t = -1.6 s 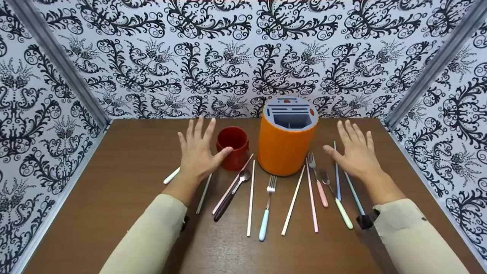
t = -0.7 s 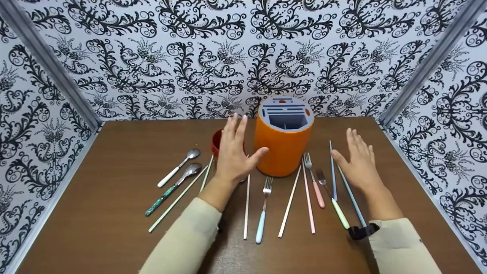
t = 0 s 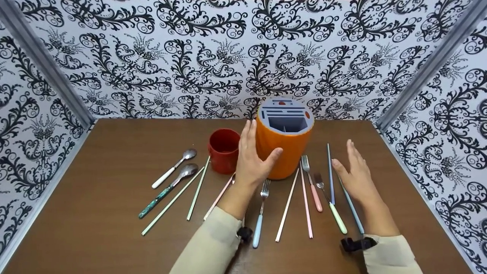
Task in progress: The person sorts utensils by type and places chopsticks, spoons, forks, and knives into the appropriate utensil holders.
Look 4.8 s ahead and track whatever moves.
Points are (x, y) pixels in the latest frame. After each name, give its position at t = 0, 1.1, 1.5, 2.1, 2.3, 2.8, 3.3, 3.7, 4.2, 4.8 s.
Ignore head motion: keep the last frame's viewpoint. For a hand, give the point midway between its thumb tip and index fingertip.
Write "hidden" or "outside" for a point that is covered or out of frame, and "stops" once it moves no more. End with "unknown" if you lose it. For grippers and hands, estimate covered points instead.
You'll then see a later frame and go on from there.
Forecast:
light teal-blue chopstick: (348, 197) (348, 197) (348, 197) (348, 197) (347, 194) (347, 194) (347, 195) (349, 192) (353, 186) (354, 173)

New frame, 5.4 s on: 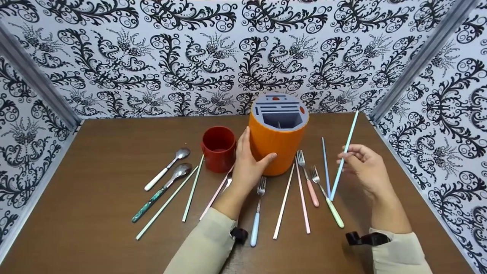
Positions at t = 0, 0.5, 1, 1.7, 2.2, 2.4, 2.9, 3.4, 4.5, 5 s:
light teal-blue chopstick: (345, 156) (342, 132) (349, 104) (340, 91) (327, 98) (326, 99) (318, 102) (312, 105) (299, 112) (299, 112)
right hand: (343, 153) (341, 129) (350, 100) (336, 92) (325, 101) (321, 103) (315, 106) (311, 107) (316, 112) (327, 124)

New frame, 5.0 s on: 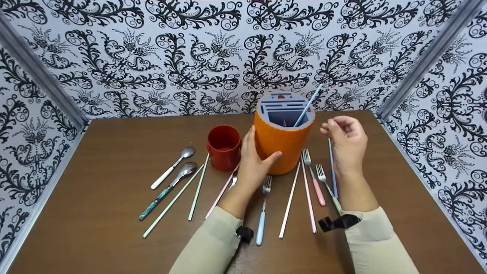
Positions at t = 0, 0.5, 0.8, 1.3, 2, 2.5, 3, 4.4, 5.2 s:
right hand: (334, 122) (344, 137) (345, 140) (345, 144) (336, 151) (334, 158) (334, 165) (336, 170) (340, 166)

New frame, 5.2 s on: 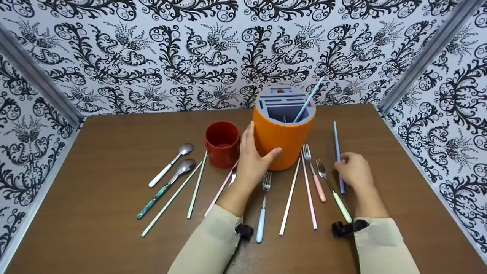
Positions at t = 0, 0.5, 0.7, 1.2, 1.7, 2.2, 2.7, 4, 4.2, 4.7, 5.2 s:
periwinkle blue chopstick: (339, 157) (342, 152) (344, 149) (348, 143) (349, 140) (351, 136) (359, 129) (357, 84) (349, 86) (337, 92) (332, 91)
right hand: (341, 161) (344, 158) (345, 156) (345, 150) (344, 146) (348, 139) (353, 134) (344, 91) (336, 94) (324, 99) (320, 102)

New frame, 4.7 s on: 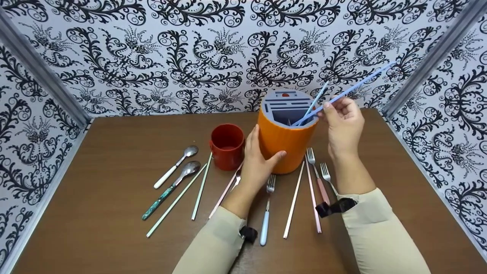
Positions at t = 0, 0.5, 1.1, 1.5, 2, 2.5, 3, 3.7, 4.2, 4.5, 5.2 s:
periwinkle blue chopstick: (342, 96) (337, 95) (324, 102) (317, 112) (315, 116) stops
right hand: (329, 103) (325, 106) (324, 107) (325, 108) (328, 119) (336, 133) (334, 142) (334, 150) (335, 162) (339, 172) (340, 199)

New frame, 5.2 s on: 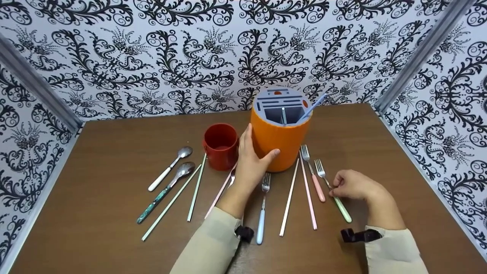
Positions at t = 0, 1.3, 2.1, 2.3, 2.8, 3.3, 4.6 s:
fork with pale green handle: (333, 193) (335, 191) (336, 189) (336, 185) (330, 173) (323, 162) (276, 76)
right hand: (334, 194) (335, 194) (335, 188) (335, 184) (330, 176) (323, 167) (275, 84)

